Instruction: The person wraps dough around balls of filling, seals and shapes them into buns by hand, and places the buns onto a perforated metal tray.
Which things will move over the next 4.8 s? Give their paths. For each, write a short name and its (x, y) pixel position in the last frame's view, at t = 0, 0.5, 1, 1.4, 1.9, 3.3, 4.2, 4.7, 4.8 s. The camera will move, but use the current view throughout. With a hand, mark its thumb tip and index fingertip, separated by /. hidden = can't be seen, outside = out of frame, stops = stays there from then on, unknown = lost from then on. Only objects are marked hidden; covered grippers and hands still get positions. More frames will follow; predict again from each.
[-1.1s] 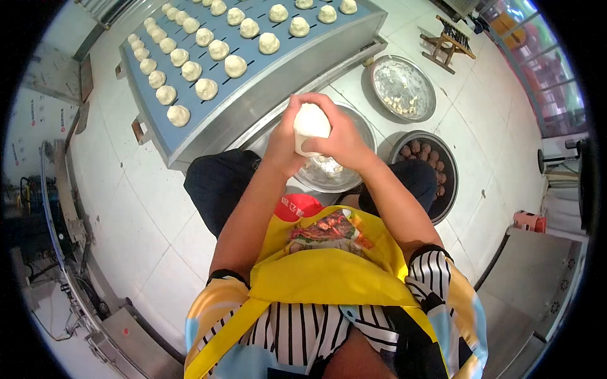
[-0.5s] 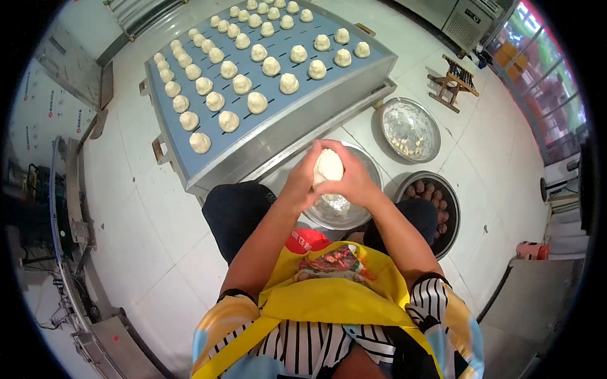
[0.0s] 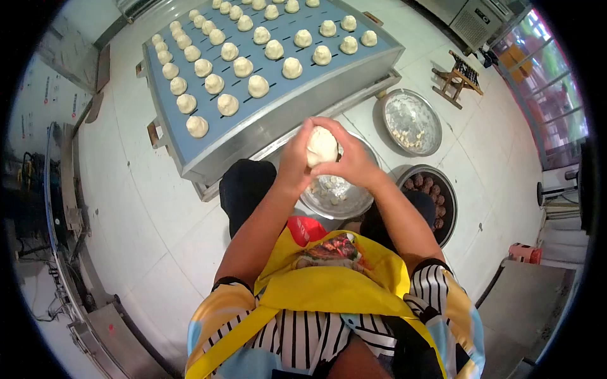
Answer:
white dough bun: (322, 147) (321, 126) (298, 28) (287, 21) (287, 28) stops
left hand: (300, 121)/(326, 125) (299, 97)/(328, 103) (232, 79)/(232, 77) (216, 125)/(215, 122) (217, 126)/(214, 123) (220, 135)/(219, 135) stops
right hand: (312, 167)/(314, 122) (330, 142)/(315, 114) (303, 34)/(296, 20) (288, 24)/(284, 17) (290, 31)/(281, 25) (277, 13)/(285, 2) (266, 20)/(266, 13) (257, 10)/outside (265, 15)/(272, 7)

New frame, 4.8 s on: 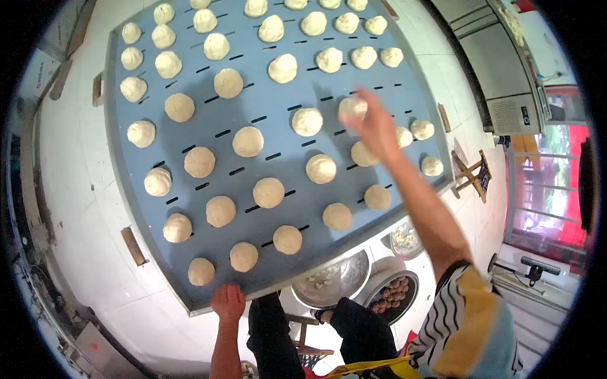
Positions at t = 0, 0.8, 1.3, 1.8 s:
left hand: (236, 286)/(234, 289) outside outside outside
right hand: (342, 117)/(357, 93) (409, 372)/(416, 347) outside outside

